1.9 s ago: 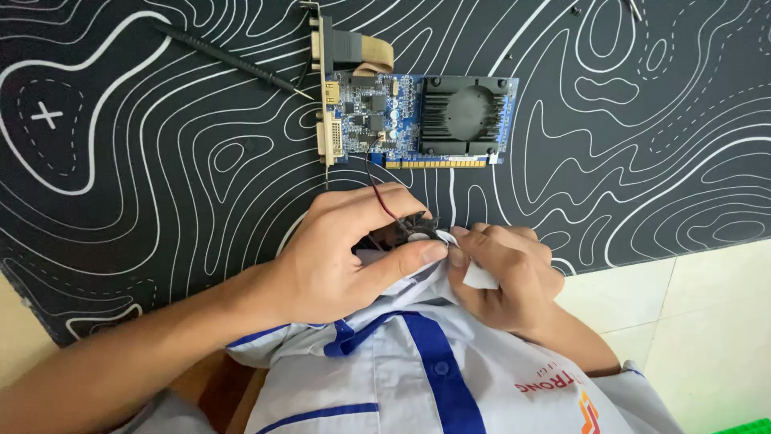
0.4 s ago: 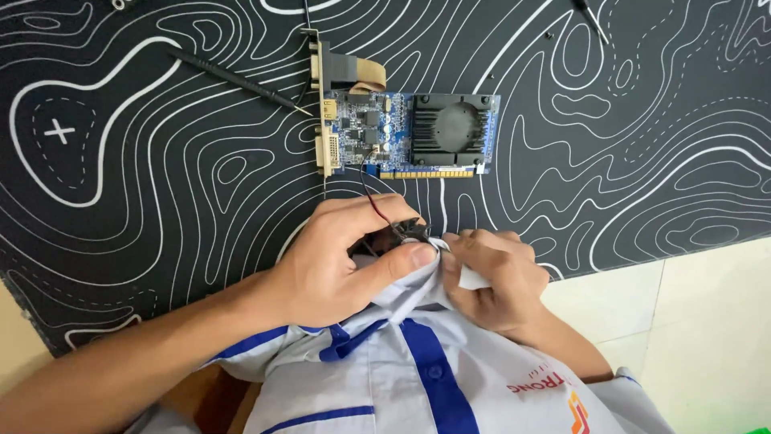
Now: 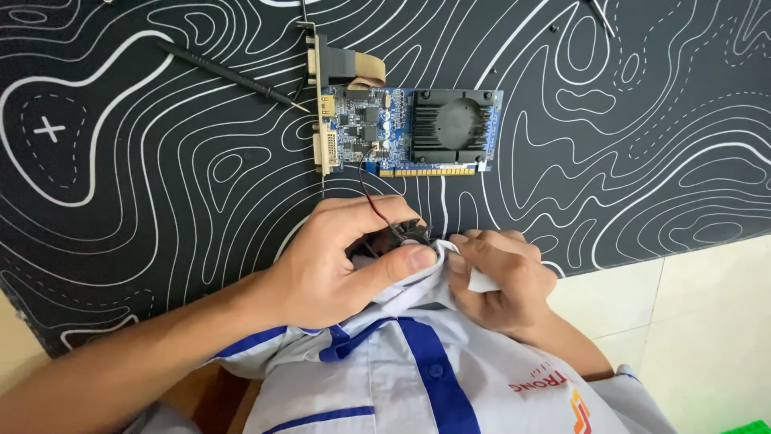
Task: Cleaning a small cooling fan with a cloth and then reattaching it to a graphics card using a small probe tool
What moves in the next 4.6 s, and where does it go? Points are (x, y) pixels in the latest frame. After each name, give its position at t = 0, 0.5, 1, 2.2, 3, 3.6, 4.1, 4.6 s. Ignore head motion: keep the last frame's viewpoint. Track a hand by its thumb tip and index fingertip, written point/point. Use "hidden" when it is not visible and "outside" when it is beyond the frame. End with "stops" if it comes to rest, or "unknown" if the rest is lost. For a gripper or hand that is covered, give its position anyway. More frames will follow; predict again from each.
small black cooling fan: (406, 237) (407, 238) (405, 240) (414, 251) (413, 246) (404, 217) (418, 220) (412, 222)
left hand: (429, 256)/(425, 236) (430, 256)/(426, 240) (430, 261)/(426, 241) (428, 276)/(432, 259) (429, 271)/(430, 255) (426, 232)/(428, 216) (427, 236)/(440, 234) (431, 247)/(420, 250)
right hand: (457, 255)/(466, 244) (456, 254)/(466, 244) (453, 262)/(465, 256) (451, 278)/(454, 261) (460, 280)/(449, 259) (451, 262)/(452, 245) (476, 250)/(466, 236) (468, 248)/(464, 232)

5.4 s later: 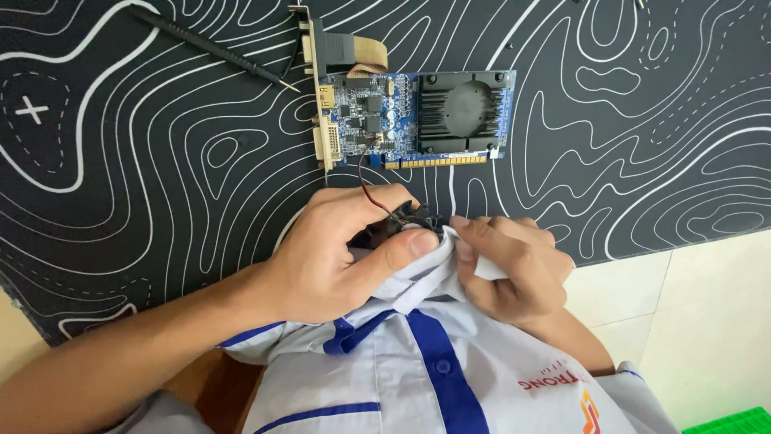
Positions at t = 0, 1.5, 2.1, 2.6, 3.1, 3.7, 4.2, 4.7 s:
small black cooling fan: (412, 223) (408, 220) (402, 225) (407, 229) (407, 231) (409, 232) (412, 230) (414, 241)
left hand: (426, 237)/(397, 240) (430, 238)/(403, 235) (422, 240)/(384, 248) (427, 243)/(377, 248) (428, 246)/(386, 247) (429, 242)/(384, 246) (431, 246)/(388, 248) (431, 256)/(397, 253)
right hand: (468, 231)/(465, 218) (473, 240)/(479, 231) (452, 236)/(456, 226) (455, 239)/(464, 230) (451, 234)/(456, 228) (456, 244)/(465, 231) (471, 233)/(464, 218) (451, 235)/(453, 226)

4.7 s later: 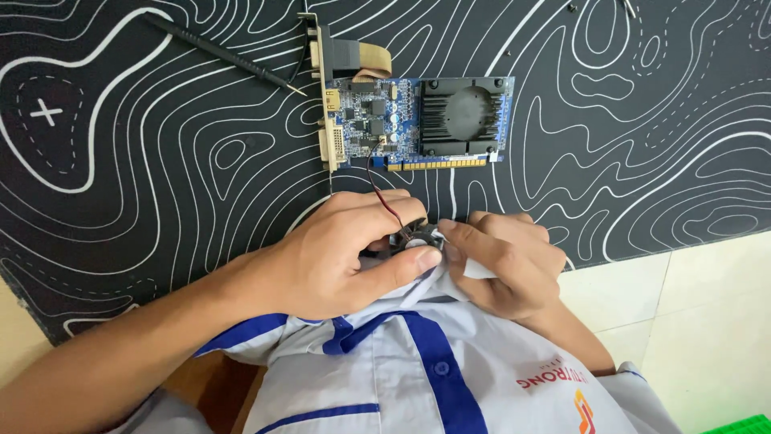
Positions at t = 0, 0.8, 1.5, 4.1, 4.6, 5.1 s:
small black cooling fan: (417, 239) (418, 241) (404, 232) (513, 116) (511, 116) (510, 109)
small black precision screwdriver: hidden hidden (639, 121) (643, 83) stops
left hand: (433, 253)/(400, 251) (435, 256)/(383, 263) (427, 249)/(362, 267) (524, 138)/(500, 148) (518, 137)/(495, 150) (518, 131)/(494, 147)
right hand: (452, 235)/(454, 226) (457, 239)/(460, 228) (671, 130)/(648, 108) unknown

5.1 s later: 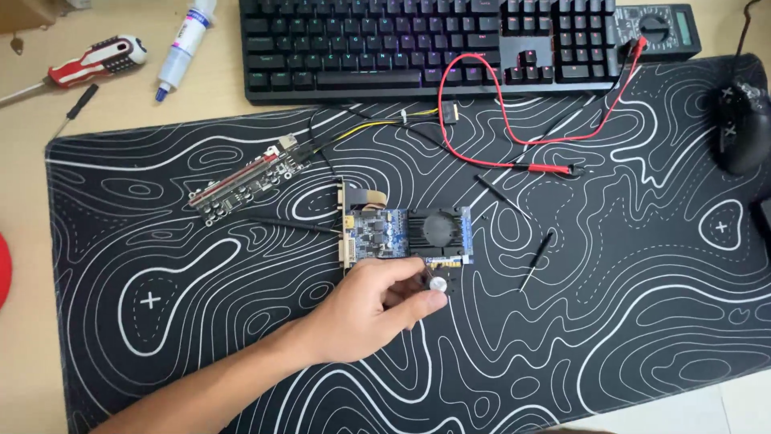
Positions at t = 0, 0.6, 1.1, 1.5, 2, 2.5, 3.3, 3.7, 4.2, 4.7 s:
small black cooling fan: (436, 283) (435, 231) (442, 224) (443, 223) (432, 229) (432, 226) (426, 224) (428, 223) (429, 234) (439, 246)
left hand: (441, 298)/(433, 308) (412, 209)/(422, 295) (429, 230)/(429, 206) (427, 235)/(426, 206) (423, 231)/(430, 220) (419, 230)/(427, 223) (416, 228)/(427, 223) (414, 225)/(428, 225) (415, 233)/(429, 231) (415, 236)/(423, 231)

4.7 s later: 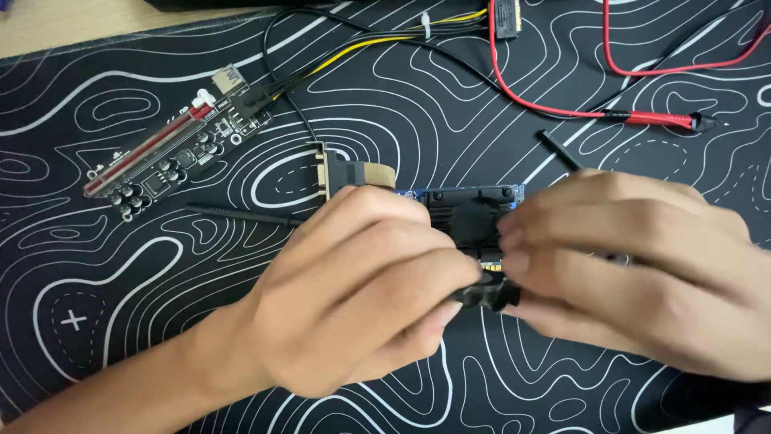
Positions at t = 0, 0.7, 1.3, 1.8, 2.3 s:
small black cooling fan: (485, 293) (483, 274) (488, 255) (499, 247) (488, 248)
left hand: (448, 297)/(459, 266) (491, 294)/(502, 289) (470, 267)/(478, 272) (445, 271)/(462, 281) (483, 269)/(471, 299)
right hand: (508, 313)/(513, 268) (509, 301)/(518, 263) (499, 294)/(523, 265) (525, 250)/(498, 229) (525, 249)/(503, 223)

